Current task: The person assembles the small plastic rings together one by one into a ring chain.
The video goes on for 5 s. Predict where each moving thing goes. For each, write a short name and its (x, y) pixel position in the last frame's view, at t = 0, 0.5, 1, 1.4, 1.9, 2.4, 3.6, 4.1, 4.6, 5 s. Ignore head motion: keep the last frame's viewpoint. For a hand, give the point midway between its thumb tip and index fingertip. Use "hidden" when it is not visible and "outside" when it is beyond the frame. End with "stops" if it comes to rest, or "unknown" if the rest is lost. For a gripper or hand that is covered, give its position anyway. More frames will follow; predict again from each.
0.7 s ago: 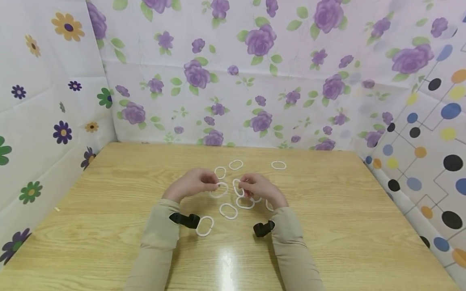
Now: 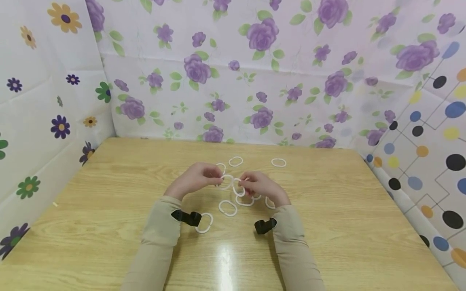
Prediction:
white plastic ring: (239, 187) (238, 187) (237, 186) (236, 178) (235, 174) (228, 192) (227, 194) (228, 189) (229, 186) (229, 184)
white plastic ring: (254, 194) (254, 194) (254, 194) (254, 194) (254, 194) (254, 194) (254, 199) (251, 179) (250, 163) (243, 165)
right hand: (236, 183) (236, 182) (236, 180) (238, 174) (238, 175) (233, 182) (249, 191) (252, 175) (248, 168) (239, 175)

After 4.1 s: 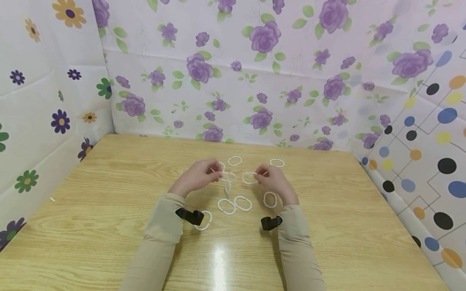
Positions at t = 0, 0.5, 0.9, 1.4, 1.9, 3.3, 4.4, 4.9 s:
white plastic ring: (227, 176) (228, 175) (228, 173) (228, 175) (229, 175) (233, 180) (232, 190) (233, 182)
white plastic ring: (228, 188) (229, 184) (229, 183) (229, 184) (228, 185) (233, 190) (229, 203) (230, 195)
white plastic ring: (250, 178) (250, 163) (244, 164) (237, 171) (236, 172) (242, 172) (236, 179) (235, 170)
left hand: (220, 173) (220, 173) (220, 171) (221, 173) (221, 174) (222, 180) (228, 179) (226, 173)
right hand: (251, 175) (248, 167) (240, 173) (234, 179) (235, 179) (243, 170) (239, 171) (237, 192)

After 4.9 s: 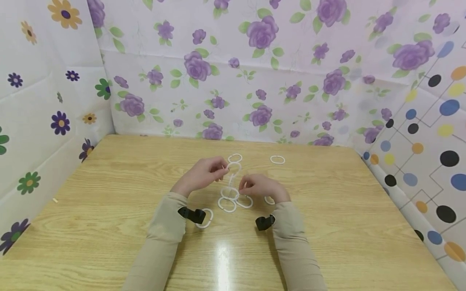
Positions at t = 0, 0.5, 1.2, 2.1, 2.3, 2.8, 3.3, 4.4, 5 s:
white plastic ring: (245, 201) (247, 206) (246, 191) (248, 163) (247, 163) (247, 162) (246, 161) (247, 161) (244, 163)
right hand: (237, 190) (241, 197) (248, 185) (247, 167) (246, 167) (245, 169) stops

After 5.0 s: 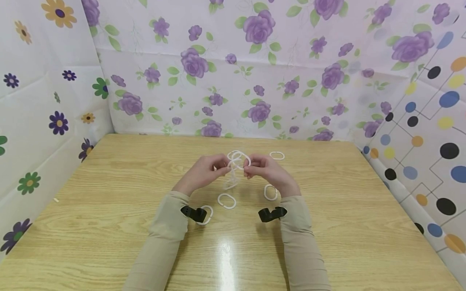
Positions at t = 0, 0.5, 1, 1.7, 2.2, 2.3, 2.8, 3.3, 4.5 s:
white plastic ring: (242, 160) (243, 164) (238, 172) (235, 170) stops
white plastic ring: (271, 192) (271, 192) (271, 192) (271, 192) (270, 194) (270, 195) (264, 194) (252, 177) (247, 164)
right hand: (242, 168) (245, 163) (238, 169) (247, 175) (264, 187) (265, 188) (261, 186) (253, 172) (248, 172)

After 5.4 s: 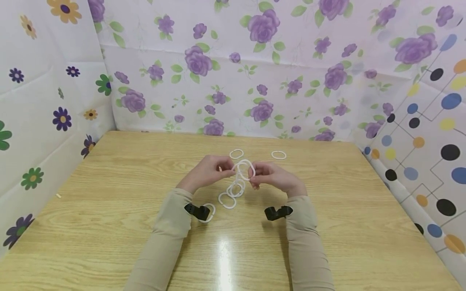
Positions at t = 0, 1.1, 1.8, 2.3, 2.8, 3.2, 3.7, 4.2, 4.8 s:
white plastic ring: (247, 170) (252, 169) (241, 172) (232, 156) (231, 151) (231, 151) (232, 154) (233, 163) (233, 165)
white plastic ring: (227, 200) (227, 200) (227, 200) (227, 200) (234, 202) (236, 201) (235, 195) (242, 179) (244, 174)
left hand: (231, 172) (232, 177) (234, 174) (227, 159) (225, 155) (225, 157) (226, 158) (228, 161) (229, 164)
right hand: (248, 178) (254, 165) (243, 166) (233, 185) (239, 205) (241, 206) (238, 194) (243, 170) (245, 166)

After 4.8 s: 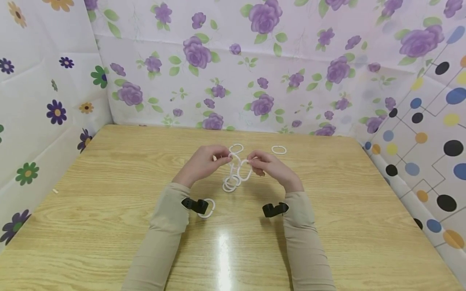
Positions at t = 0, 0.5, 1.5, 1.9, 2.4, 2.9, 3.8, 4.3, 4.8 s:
white plastic ring: (245, 170) (244, 171) (242, 161) (239, 162) (228, 153) (226, 154) (229, 157) stops
white plastic ring: (206, 208) (206, 208) (206, 208) (206, 208) (206, 208) (206, 208) (221, 200) (238, 150) (239, 151)
left hand: (229, 160) (230, 163) (231, 166) (228, 163) (221, 154) (221, 155) (222, 157) (224, 160) (224, 160)
right hand: (245, 162) (245, 162) (247, 159) (245, 161) (231, 185) (201, 199) (224, 192) (243, 157) (242, 158)

